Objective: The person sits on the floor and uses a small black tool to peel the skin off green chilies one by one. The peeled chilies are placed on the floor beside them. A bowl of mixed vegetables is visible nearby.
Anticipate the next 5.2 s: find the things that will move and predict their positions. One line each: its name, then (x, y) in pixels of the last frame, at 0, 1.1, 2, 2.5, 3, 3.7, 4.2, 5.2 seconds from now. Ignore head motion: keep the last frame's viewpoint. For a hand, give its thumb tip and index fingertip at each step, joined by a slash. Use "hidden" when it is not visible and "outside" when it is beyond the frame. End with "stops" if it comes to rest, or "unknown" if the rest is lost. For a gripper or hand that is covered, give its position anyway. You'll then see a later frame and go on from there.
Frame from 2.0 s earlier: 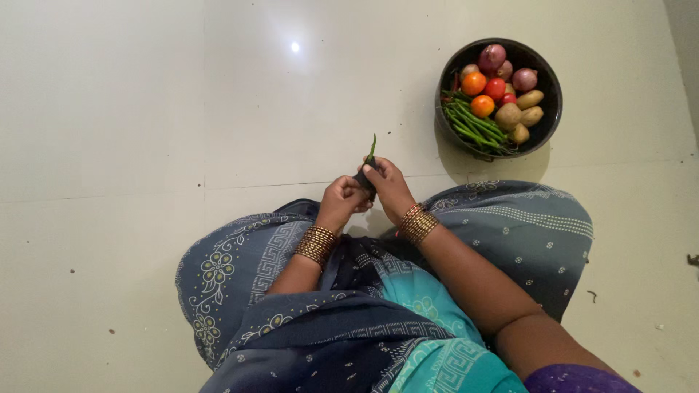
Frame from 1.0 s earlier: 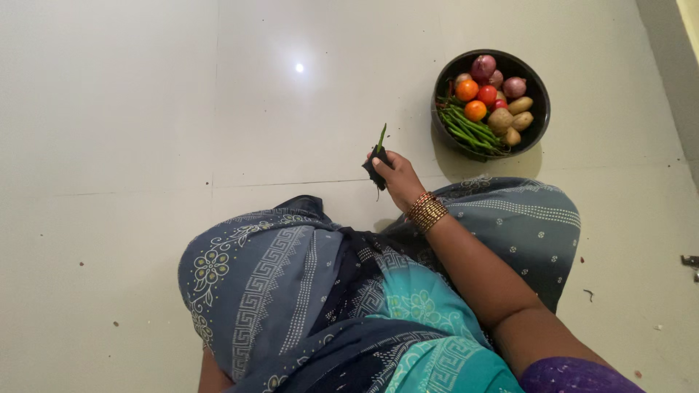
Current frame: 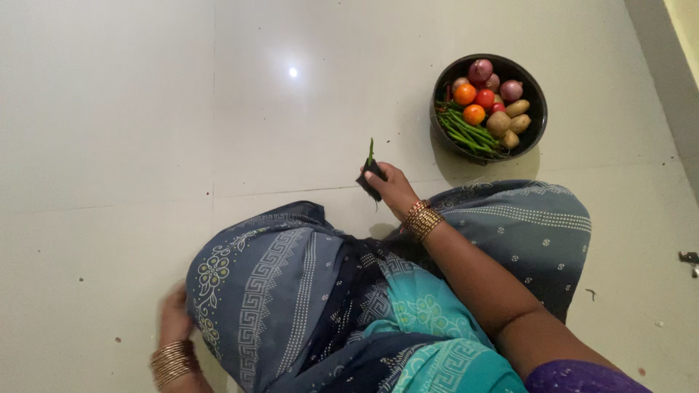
green chili: (369, 162) (368, 169) (380, 174) (370, 173) (366, 170) (365, 170) (373, 174) (375, 177)
left hand: (196, 283)/(202, 279) (364, 197)/(362, 194) (364, 196)/(367, 206) (361, 197)/(364, 197) (364, 200)/(358, 200) (362, 198)/(356, 199) (366, 199)/(361, 200) (370, 201)/(364, 204)
right hand: (366, 175)/(362, 174) (368, 174)/(354, 183) (386, 159)/(372, 167) (367, 174)/(359, 184) (365, 173)/(356, 181) (364, 173)/(356, 182) (376, 165)/(364, 173) (380, 162)/(369, 168)

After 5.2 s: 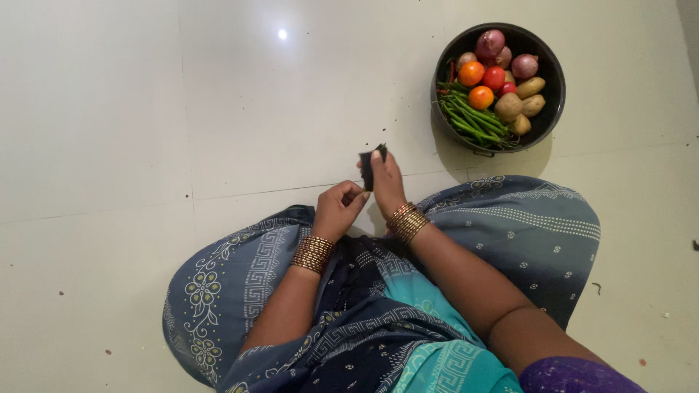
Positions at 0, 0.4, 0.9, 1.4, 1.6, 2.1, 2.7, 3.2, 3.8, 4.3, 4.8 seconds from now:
small black cloth-like pad: (369, 167) (357, 172) (370, 167) (376, 161) (367, 168) (374, 164) (375, 163) (367, 170) (362, 174) (356, 173) (371, 165)
left hand: (367, 194)/(362, 198) (361, 190)/(357, 195) (360, 188)/(363, 194) (358, 187)/(362, 189) (355, 185)/(358, 188) (361, 190)/(362, 190) (359, 188)/(367, 193) (359, 189)/(364, 193) (356, 188)/(360, 194) (356, 186)/(359, 193) (361, 190)/(366, 196)
right hand: (378, 153)/(366, 159) (364, 163)/(354, 172) (380, 151)/(367, 159) (387, 144)/(371, 155) (378, 152)/(363, 160) (386, 148)/(369, 156) (386, 147)/(371, 154) (378, 152)/(364, 161) (373, 158)/(360, 167) (363, 165)/(353, 176) (381, 152)/(368, 160)

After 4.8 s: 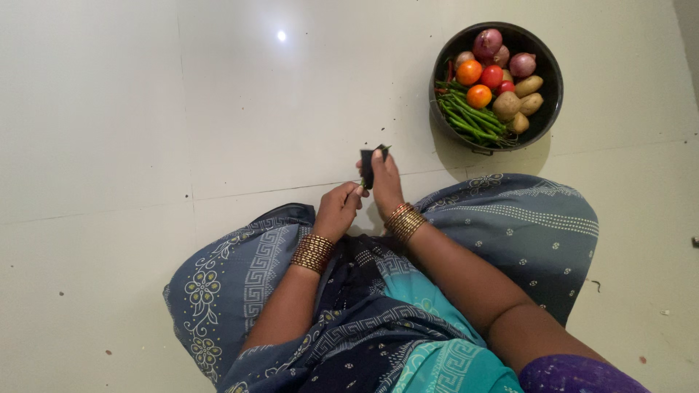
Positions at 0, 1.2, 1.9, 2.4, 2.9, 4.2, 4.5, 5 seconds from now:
small black cloth-like pad: (369, 165) (374, 161) (371, 165) (369, 164) (356, 171) (356, 171) (372, 162) (364, 168)
right hand: (379, 151)/(367, 160) (385, 146)/(372, 155) (380, 149)/(368, 157) (378, 149)/(367, 157) (364, 161)/(354, 169) (364, 164)/(355, 171) (381, 148)/(370, 155) (375, 151)/(360, 158)

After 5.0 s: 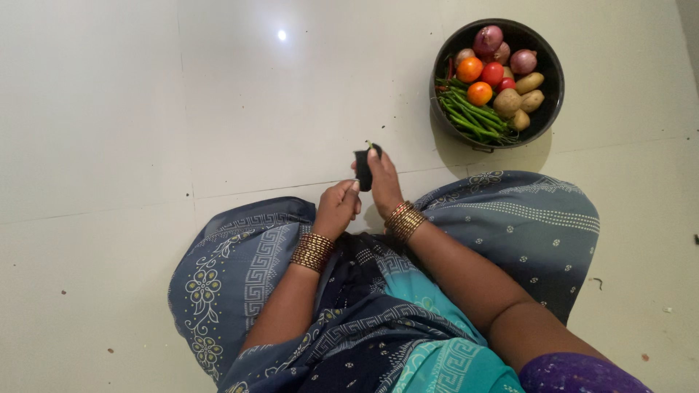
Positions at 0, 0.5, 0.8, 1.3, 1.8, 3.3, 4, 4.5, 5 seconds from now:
left hand: (357, 185)/(364, 192) (350, 182)/(357, 177) (358, 185)/(364, 186) (355, 184)/(361, 186) (353, 183)/(361, 181) (355, 184)/(363, 187) (358, 185)/(358, 189) (361, 186)/(363, 194) (361, 186)/(365, 195)
right hand: (375, 150)/(359, 157) (365, 160)/(353, 171) (382, 146)/(366, 158) (369, 156)/(355, 165) (365, 159)/(353, 169) (365, 161)/(354, 173) (365, 161)/(355, 173) (375, 153)/(361, 165) (383, 146)/(369, 156)

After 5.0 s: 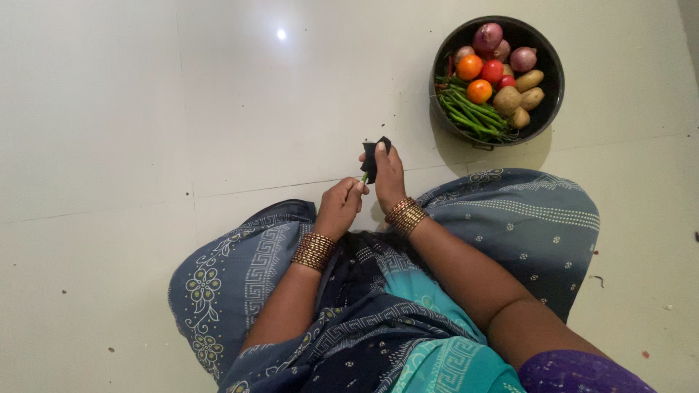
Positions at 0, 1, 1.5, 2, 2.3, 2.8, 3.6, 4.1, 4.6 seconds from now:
green chili: (368, 170) (364, 162) (367, 164) (368, 165) (364, 161) (370, 168) (367, 165) (367, 162) (361, 157)
small black cloth-like pad: (372, 158) (360, 167) (367, 163) (368, 164) (360, 166) (371, 162) (368, 163) (367, 165) (355, 170)
left hand: (360, 185)/(364, 194) (357, 180)/(359, 188) (361, 184)/(360, 186) (359, 184)/(364, 190) (354, 181)/(363, 190) (362, 187)/(367, 195) (358, 183)/(362, 188) (358, 183)/(364, 191) (352, 179)/(357, 172)
right hand: (382, 144)/(369, 155) (370, 156)/(356, 164) (377, 150)/(364, 158) (379, 148)/(365, 156) (371, 154)/(357, 163) (381, 145)/(366, 156) (379, 147)/(363, 158) (378, 149)/(361, 161) (364, 159)/(350, 170)

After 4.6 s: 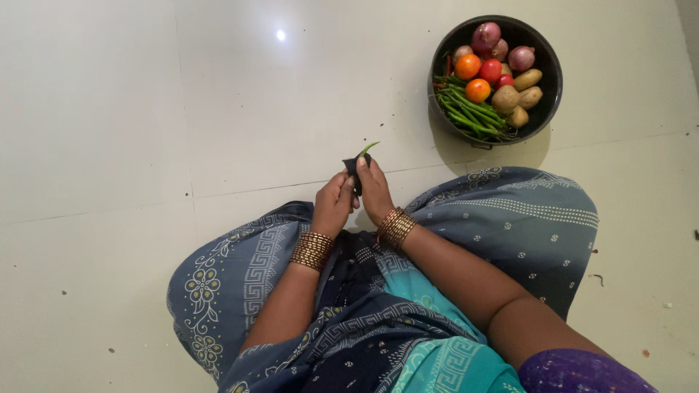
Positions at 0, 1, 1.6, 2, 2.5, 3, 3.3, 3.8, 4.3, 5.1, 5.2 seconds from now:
green chili: (360, 157) (365, 172) (343, 177) (337, 172) (345, 167) (350, 164) (364, 161) (363, 161) (356, 159) (359, 161) (365, 168)
small black cloth-like pad: (354, 170) (373, 157) (361, 172) (373, 159) (357, 166) (349, 173) (359, 166) (359, 166) (347, 171) (353, 168) (360, 162)
left hand: (351, 179)/(356, 172) (360, 183)/(361, 178) (356, 177)/(359, 164) (340, 171)/(350, 175) (343, 173)/(347, 177) (348, 180)/(349, 179) (355, 182)/(353, 182) (359, 185)/(354, 189) (355, 187)/(345, 190) (361, 192)/(350, 191) (364, 194)/(352, 193)
right hand: (363, 159)/(349, 170) (383, 142)/(369, 150) (369, 156)/(356, 168) (387, 142)/(369, 149) (367, 150)/(351, 161) (351, 160)/(339, 171) (368, 151)/(353, 160) (366, 152)/(354, 161) (350, 164)/(343, 175) (359, 159)/(350, 169) (367, 149)/(355, 161)

